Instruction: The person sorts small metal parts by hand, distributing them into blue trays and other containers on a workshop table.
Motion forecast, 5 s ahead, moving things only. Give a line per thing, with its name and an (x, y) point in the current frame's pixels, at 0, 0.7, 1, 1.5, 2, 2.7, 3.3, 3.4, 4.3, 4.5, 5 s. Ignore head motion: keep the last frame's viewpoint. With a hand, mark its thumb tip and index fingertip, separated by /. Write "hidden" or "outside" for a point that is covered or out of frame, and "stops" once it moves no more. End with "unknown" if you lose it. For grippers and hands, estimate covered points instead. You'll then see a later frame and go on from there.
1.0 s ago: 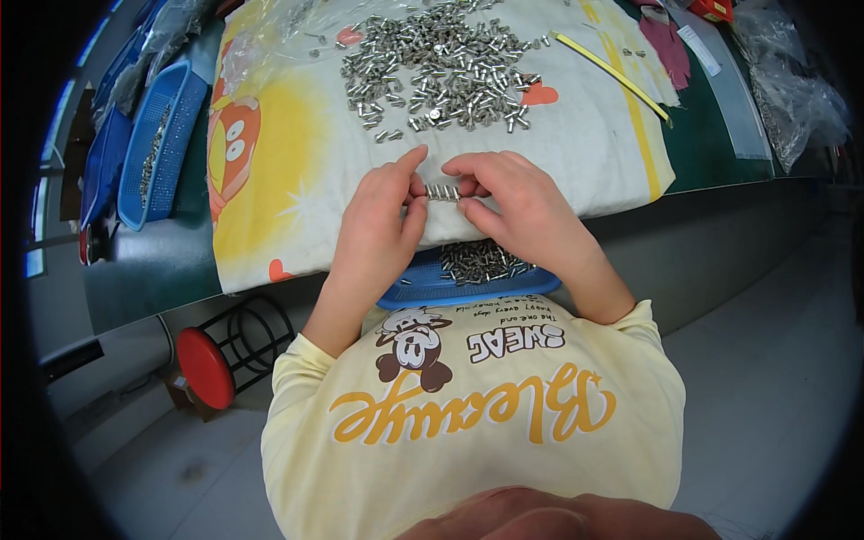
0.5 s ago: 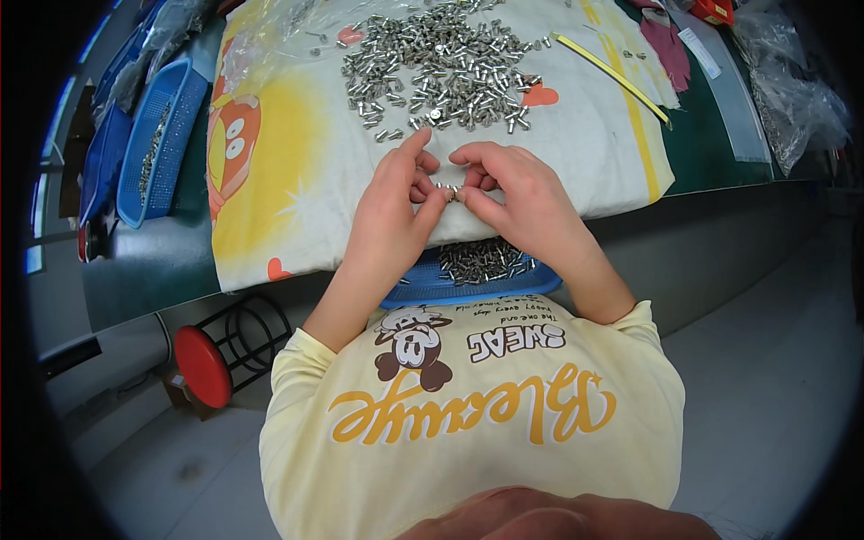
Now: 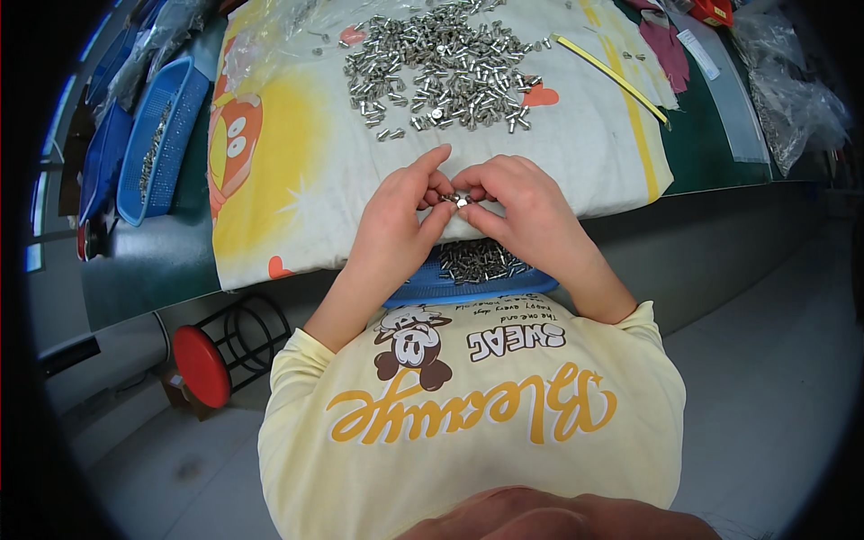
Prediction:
bunch of small silver metal parts: hidden (438, 116) (446, 166) (448, 182) (449, 183) (455, 182) (445, 187) (440, 189) (448, 174) (450, 169) (445, 183)
left hand: (447, 210)/(447, 150) (424, 145)/(419, 106) (444, 183)/(446, 151) (442, 191)/(444, 171) (432, 194)/(434, 177) (417, 188)/(421, 157) (401, 192)/(415, 154) (398, 193)/(412, 154) (450, 198)/(441, 147) (451, 190)/(443, 136) (442, 198)/(452, 152)
right hand: (468, 213)/(465, 185) (459, 148)/(457, 113) (469, 178)/(463, 155) (466, 189)/(475, 175) (480, 191)/(485, 172) (492, 157)/(495, 144) (469, 200)/(476, 185) (463, 204)/(470, 189) (480, 181)/(483, 166) (476, 173)/(477, 159) (480, 188)/(482, 172)

